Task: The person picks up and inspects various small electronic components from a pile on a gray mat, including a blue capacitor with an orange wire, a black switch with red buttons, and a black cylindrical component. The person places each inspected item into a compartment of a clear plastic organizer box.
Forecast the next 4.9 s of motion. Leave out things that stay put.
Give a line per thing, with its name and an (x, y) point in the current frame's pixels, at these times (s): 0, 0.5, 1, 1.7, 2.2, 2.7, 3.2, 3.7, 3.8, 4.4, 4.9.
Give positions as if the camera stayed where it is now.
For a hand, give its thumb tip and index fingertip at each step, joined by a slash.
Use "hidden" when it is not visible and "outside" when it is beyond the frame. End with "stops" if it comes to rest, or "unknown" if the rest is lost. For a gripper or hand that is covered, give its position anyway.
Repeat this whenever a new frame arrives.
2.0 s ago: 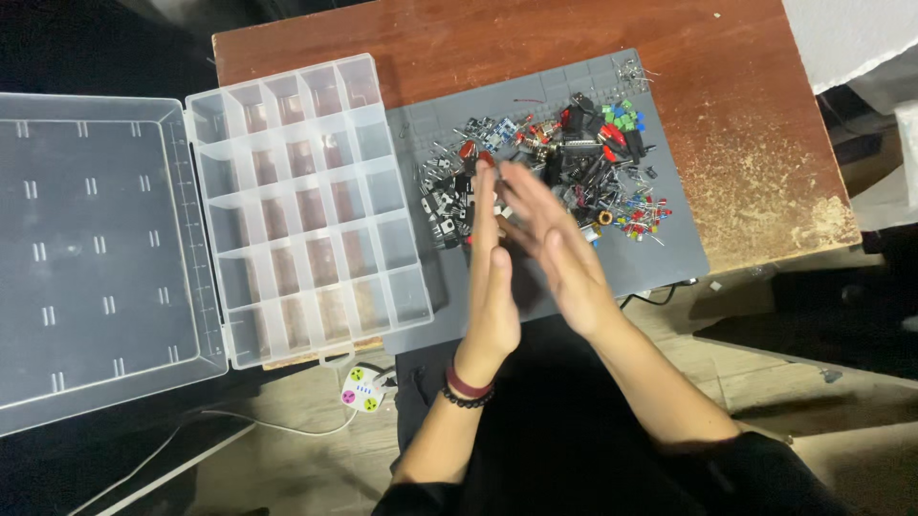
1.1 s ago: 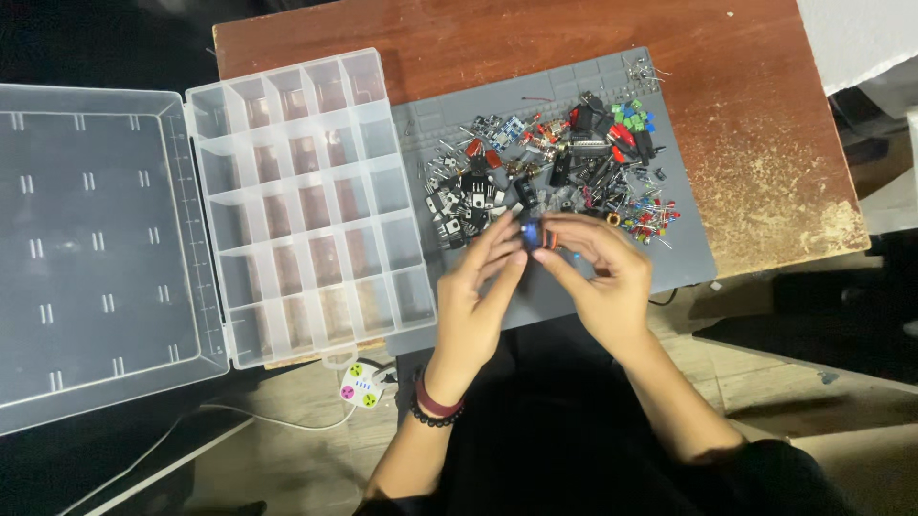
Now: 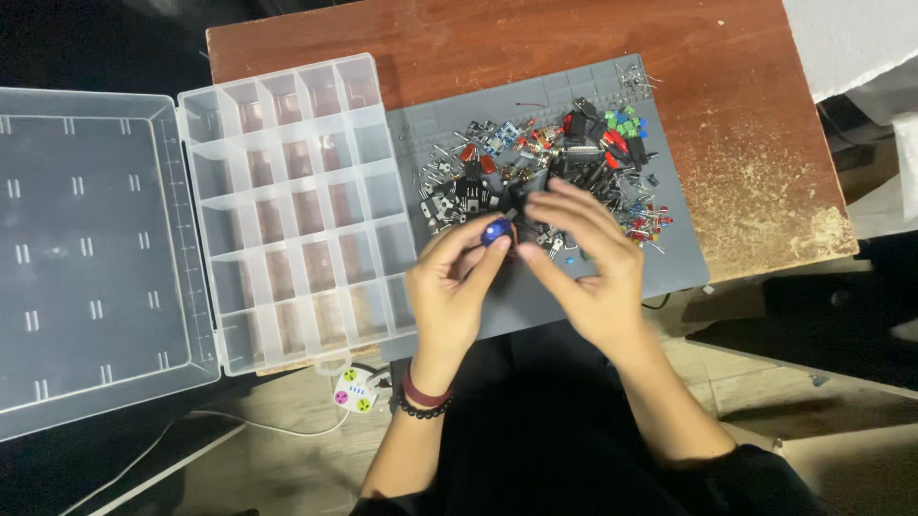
blue micro servo with orange wire: (496, 231) (499, 230) (505, 235) (474, 247) (456, 250) (444, 255) (433, 254) (427, 254) (427, 253) (478, 260) (509, 248)
left hand: (508, 240)/(500, 215) (504, 234)/(502, 211) (510, 242)/(509, 214) (476, 252)/(480, 224) (457, 253)/(461, 229) (445, 263)/(448, 239) (428, 264)/(432, 242) (423, 264)/(426, 242) (422, 263)/(426, 242) (486, 272)/(481, 252) (516, 257)/(513, 235)
right hand: (521, 243)/(524, 208) (522, 227)/(509, 201) (517, 236)/(515, 238) (554, 236)/(564, 232) (578, 227)/(589, 225) (612, 210)/(623, 208) (633, 202)/(645, 203) (651, 200)/(669, 198) (656, 198)/(673, 197) (713, 176)/(728, 161) (539, 262)/(550, 249)

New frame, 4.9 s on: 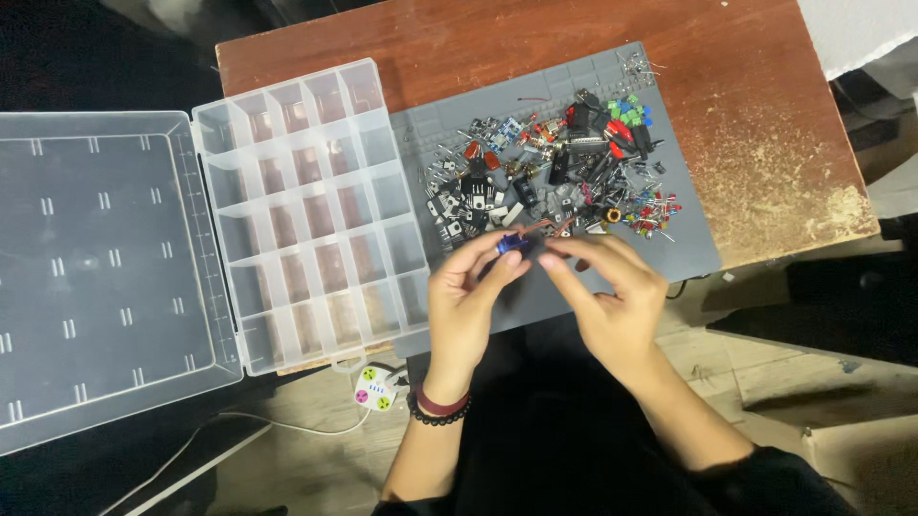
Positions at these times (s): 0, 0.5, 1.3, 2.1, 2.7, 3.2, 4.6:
blue micro servo with orange wire: (512, 245) (532, 255) (530, 266) (509, 279) (511, 274) (509, 255) (500, 225)
left hand: (518, 254)/(514, 232) (535, 250)/(533, 243) (529, 265)/(529, 257) (504, 286)/(504, 270) (508, 282)/(508, 266) (513, 271)/(502, 246) (504, 235)/(499, 214)
right hand: (540, 258)/(550, 244) (543, 233)/(545, 227) (665, 164)/(660, 160) (819, 122)/(809, 127) (826, 129)/(822, 157) (731, 156)/(816, 95) (517, 217)/(515, 213)

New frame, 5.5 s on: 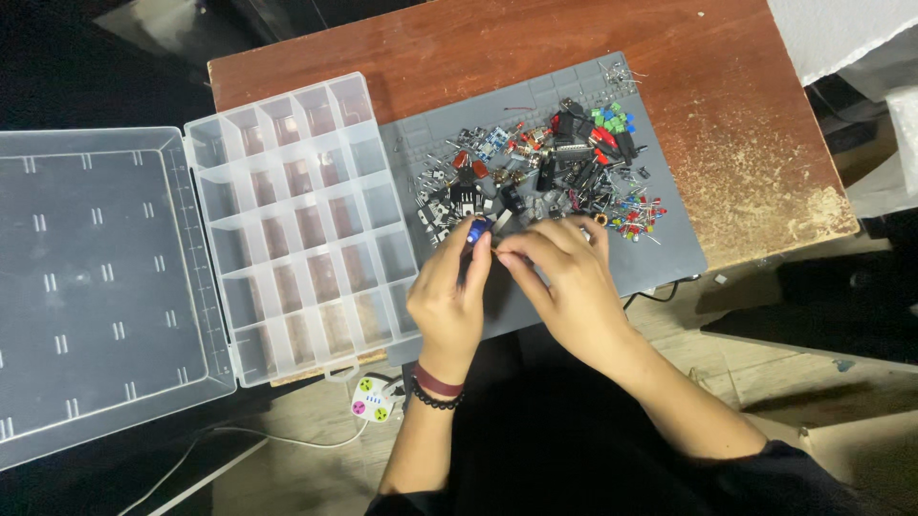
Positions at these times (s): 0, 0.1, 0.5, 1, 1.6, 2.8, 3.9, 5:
blue micro servo with orange wire: (476, 232) (482, 234) (503, 247) (499, 257) (520, 274) (517, 267) (504, 252) (513, 268)
left hand: (488, 235)/(476, 222) (492, 241)/(482, 227) (510, 261)/(507, 235) (510, 263)/(506, 245) (525, 288)/(517, 264) (530, 280)/(514, 253) (513, 257)/(503, 243) (510, 280)/(520, 256)
right hand: (505, 255)/(500, 252) (506, 255)/(499, 255) (527, 243)/(515, 255) (546, 268)/(519, 256) (536, 259)/(517, 252) (522, 255)/(514, 248) (506, 268)/(504, 268) (527, 268)/(522, 289)

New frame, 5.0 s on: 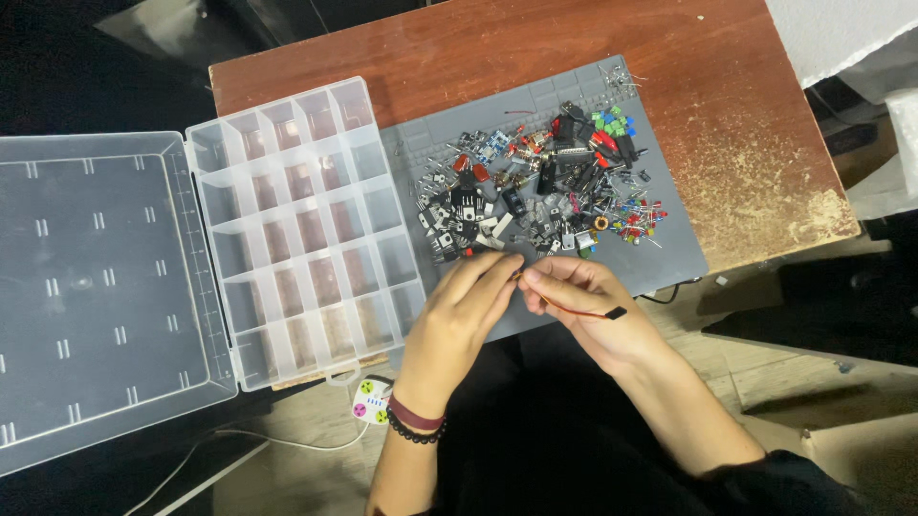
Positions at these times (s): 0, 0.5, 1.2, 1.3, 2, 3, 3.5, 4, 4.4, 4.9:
blue micro servo with orange wire: (515, 272) (495, 267) (520, 290) (516, 288) (522, 273) (511, 265) (521, 268) (519, 269) (511, 274) (521, 283)
left hand: (512, 284)/(522, 260) (505, 274)/(505, 253) (529, 302)/(519, 274) (523, 298)/(515, 273) (531, 281)/(514, 260) (520, 272)/(516, 248) (521, 278)/(532, 252) (525, 278)/(526, 250) (523, 282)/(520, 256) (532, 297)/(533, 268)
right hand: (529, 272)/(524, 293) (534, 277)/(516, 275) (533, 266)/(521, 257) (528, 269)/(518, 260) (518, 272)/(518, 260) (515, 276)/(510, 286) (537, 270)/(530, 287) (534, 274)/(534, 285) (519, 304)/(519, 283) (538, 269)/(538, 257)

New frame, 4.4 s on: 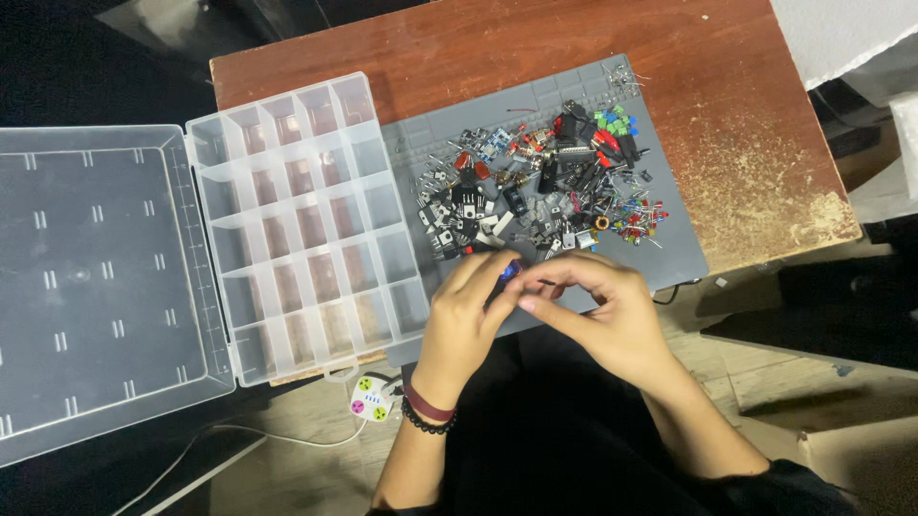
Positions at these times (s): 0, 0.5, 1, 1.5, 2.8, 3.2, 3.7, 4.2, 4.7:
left hand: (522, 280)/(520, 254) (531, 295)/(533, 265) (530, 296)/(522, 260) (518, 284)/(504, 253) (510, 275)/(510, 237) (514, 278)/(512, 245) (501, 270)/(502, 246) (503, 273)/(488, 251) (520, 291)/(503, 244)
right hand: (518, 302)/(519, 281) (538, 267)/(538, 255) (528, 261)/(533, 246) (524, 253)/(517, 256) (503, 268)/(506, 232) (515, 259)/(512, 246) (506, 278)/(505, 247) (508, 277)/(504, 250) (524, 267)/(516, 244)

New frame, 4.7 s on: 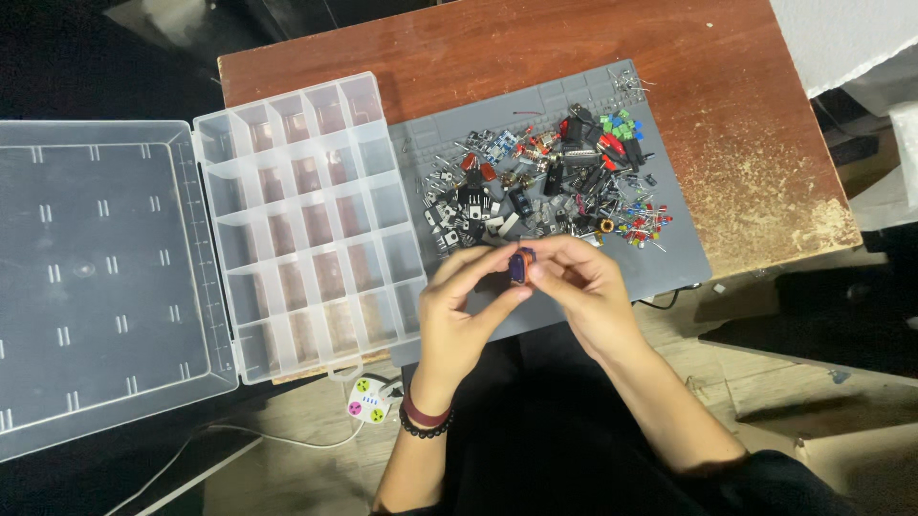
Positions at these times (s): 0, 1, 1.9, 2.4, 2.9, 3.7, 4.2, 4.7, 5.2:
blue micro servo with orange wire: (519, 267) (523, 262) (517, 265) (516, 261) (511, 264) (514, 260) (508, 265) (411, 304) (423, 316)
left hand: (529, 291)/(512, 243) (524, 278)/(520, 244) (519, 272)/(525, 244) (513, 271)/(514, 241) (519, 274)/(511, 248) (507, 269)/(498, 244) (510, 275)/(503, 249) (411, 311)/(405, 290) (431, 315)/(428, 305)
right hand: (532, 267)/(524, 244) (521, 268)/(516, 249) (514, 275)/(515, 250) (520, 272)/(522, 246) (526, 269)/(524, 245) (511, 276)/(517, 246) (509, 280)/(516, 261) (539, 272)/(537, 256) (575, 245)/(577, 234)

